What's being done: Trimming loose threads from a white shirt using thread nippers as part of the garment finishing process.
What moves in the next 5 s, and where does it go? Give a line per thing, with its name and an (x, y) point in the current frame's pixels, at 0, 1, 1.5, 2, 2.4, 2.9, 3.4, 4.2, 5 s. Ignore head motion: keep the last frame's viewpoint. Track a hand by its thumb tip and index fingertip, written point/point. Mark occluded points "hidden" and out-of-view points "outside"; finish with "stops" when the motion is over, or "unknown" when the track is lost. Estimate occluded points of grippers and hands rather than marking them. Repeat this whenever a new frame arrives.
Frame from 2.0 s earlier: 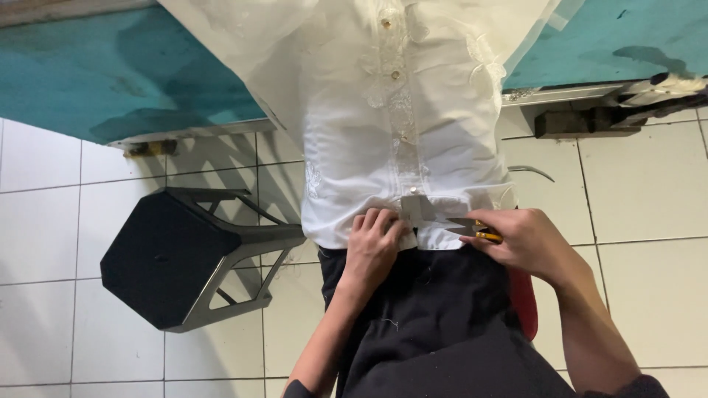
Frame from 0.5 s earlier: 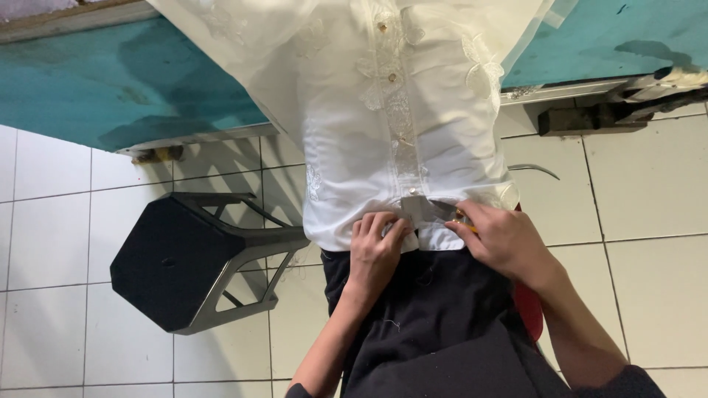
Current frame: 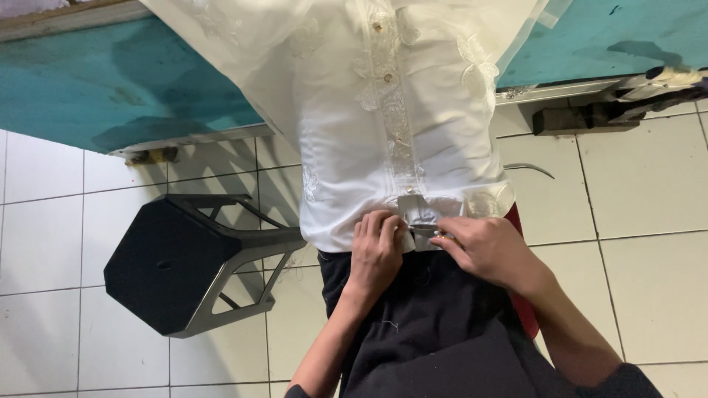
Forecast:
white embroidered button-up shirt: (393, 102) (394, 101) (394, 101) (395, 103) (392, 102) (384, 69) (381, 56) stops
yellow-handled thread nippers: (431, 230) (462, 219) (463, 218) (488, 221) (497, 219) (493, 144) (499, 143) (425, 169) (444, 147)
left hand: (402, 223)/(399, 225) (361, 207)/(355, 199) (341, 204)/(339, 204) (362, 254)/(339, 229) (338, 238)/(334, 236) (332, 154)/(321, 160) (404, 159)/(398, 150) (394, 155)/(389, 156) (409, 141)/(401, 140)
right hand: (438, 241)/(441, 231) (462, 227)/(461, 210) (460, 226)/(460, 211) (476, 248)/(474, 199) (506, 233)/(496, 211) (485, 142)/(494, 133) (477, 137)/(500, 130) (419, 179)/(429, 165) (432, 157)/(446, 151)

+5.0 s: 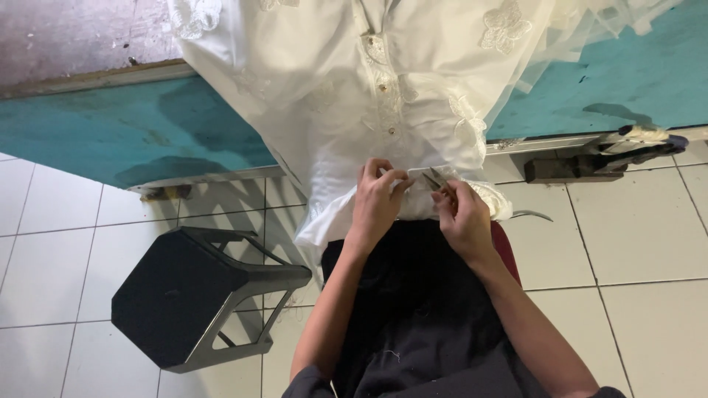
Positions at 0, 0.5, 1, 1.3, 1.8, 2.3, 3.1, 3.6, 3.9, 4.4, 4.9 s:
white embroidered button-up shirt: (386, 108) (387, 109) (386, 108) (386, 110) (388, 109) (388, 109) (389, 109) (391, 122) stops
yellow-handled thread nippers: (441, 186) (433, 200) (444, 182) (451, 179) (451, 183) (426, 203) (476, 191) (480, 248) (462, 250) (472, 226) (479, 217)
left hand: (411, 180)/(403, 179) (402, 183)/(394, 187) (368, 178)/(369, 193) (421, 192)/(416, 189) (410, 187)/(402, 190) (409, 190)/(402, 193) (379, 203)/(365, 198) (382, 275)/(372, 260) (392, 274)/(376, 250) (378, 240)/(373, 235) (378, 219)/(374, 218)
right hand: (431, 194)/(443, 189) (420, 209)/(435, 197) (440, 194)/(444, 186) (436, 184)/(446, 180) (441, 188)/(449, 184) (424, 213)/(434, 202) (457, 192)/(461, 183) (465, 253)/(453, 227) (458, 261)/(453, 230) (452, 225)/(463, 235) (458, 212)/(460, 218)

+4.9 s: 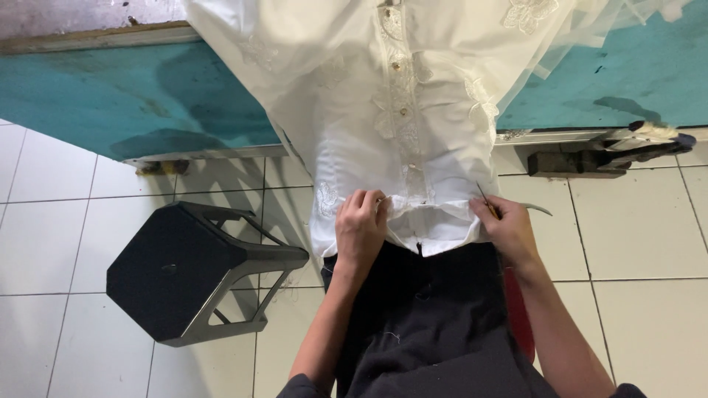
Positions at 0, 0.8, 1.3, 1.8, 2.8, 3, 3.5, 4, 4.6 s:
yellow-handled thread nippers: (489, 206) (518, 189) (583, 208) (524, 201) (515, 176) (532, 182) (518, 196) (517, 207) (528, 200)
left hand: (386, 203)/(382, 201) (427, 220)/(428, 212) (506, 179)/(495, 180) (501, 165)/(490, 164) (497, 181)/(496, 175) (491, 239)/(501, 198) (476, 248)/(485, 213) (490, 295)/(506, 258) (385, 237)/(392, 226)
right hand: (468, 200)/(469, 206) (509, 205)/(512, 188) (561, 198)/(555, 195) (529, 181)/(534, 187) (512, 179)/(508, 185) (508, 188)/(518, 187) (489, 217)/(499, 198) (502, 205)/(507, 224) (502, 202)/(509, 203)

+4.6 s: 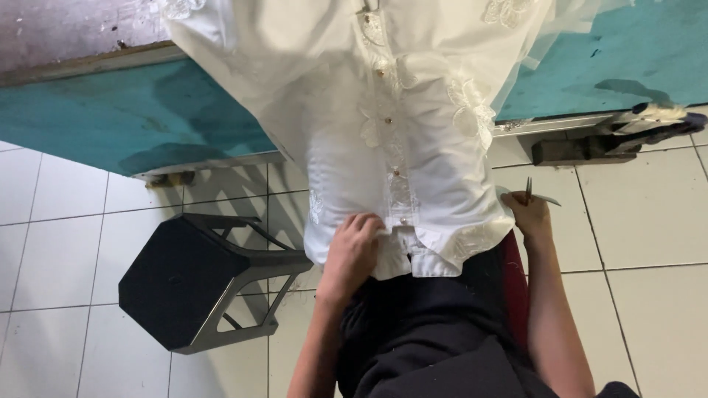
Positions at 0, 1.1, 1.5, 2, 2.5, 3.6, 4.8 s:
white embroidered button-up shirt: (386, 108) (387, 108) (386, 107) (387, 103) (387, 104) (374, 111) (368, 112)
yellow-handled thread nippers: (528, 192) (454, 209) (455, 195) (510, 200) (615, 151) (412, 257) (397, 228)
left hand: (378, 239)/(384, 228) (378, 205)/(382, 191) (381, 203)/(386, 189) (379, 250)/(378, 232) (346, 237)/(349, 221) (309, 235)/(334, 198) (358, 244)/(354, 236)
right hand: (501, 196)/(508, 197) (430, 210)/(430, 206) (434, 198)/(431, 204) (502, 191)/(514, 208) (587, 137)/(581, 146) (381, 269)/(376, 231) (361, 229)/(359, 233)

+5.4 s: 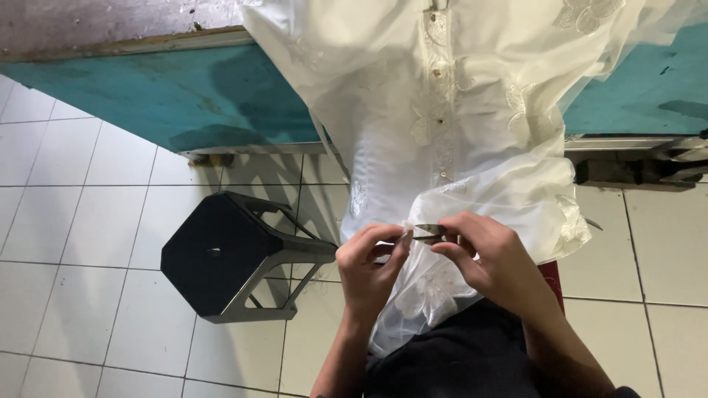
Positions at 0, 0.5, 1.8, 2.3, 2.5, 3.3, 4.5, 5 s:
white embroidered button-up shirt: (438, 111) (441, 113) (444, 111) (443, 112) (444, 112) (446, 112) (452, 112) (453, 111)
yellow-handled thread nippers: (436, 233) (431, 232) (486, 240) (502, 235) (480, 236) (461, 232) (458, 245) (488, 249)
left hand: (409, 234)/(404, 230) (414, 236)/(413, 231) (435, 242)/(437, 234) (431, 240)/(434, 235) (428, 241)/(433, 236) (422, 244)/(433, 241) (447, 254)/(448, 248) (437, 249)/(453, 253)
right hand: (433, 241)/(431, 229) (429, 237)/(426, 230) (442, 234)/(439, 232) (468, 242)/(477, 215) (476, 250)/(477, 238) (462, 238)/(463, 236) (458, 256)/(460, 246) (483, 258)/(484, 251)

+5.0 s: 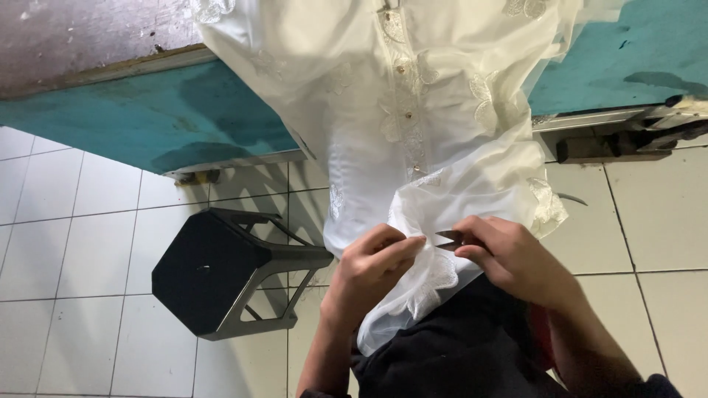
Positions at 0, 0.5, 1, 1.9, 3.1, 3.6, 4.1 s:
yellow-handled thread nippers: (458, 239) (447, 249) (439, 249) (436, 249) (470, 242) (448, 236) (431, 240)
left hand: (407, 244)/(422, 247) (417, 251)/(422, 256) stops
right hand: (454, 249)/(455, 241) (452, 255)/(445, 247) (445, 253)/(439, 252) (442, 253)/(434, 253) (431, 247)/(428, 239) (449, 238)/(440, 240) (439, 240)/(428, 249)

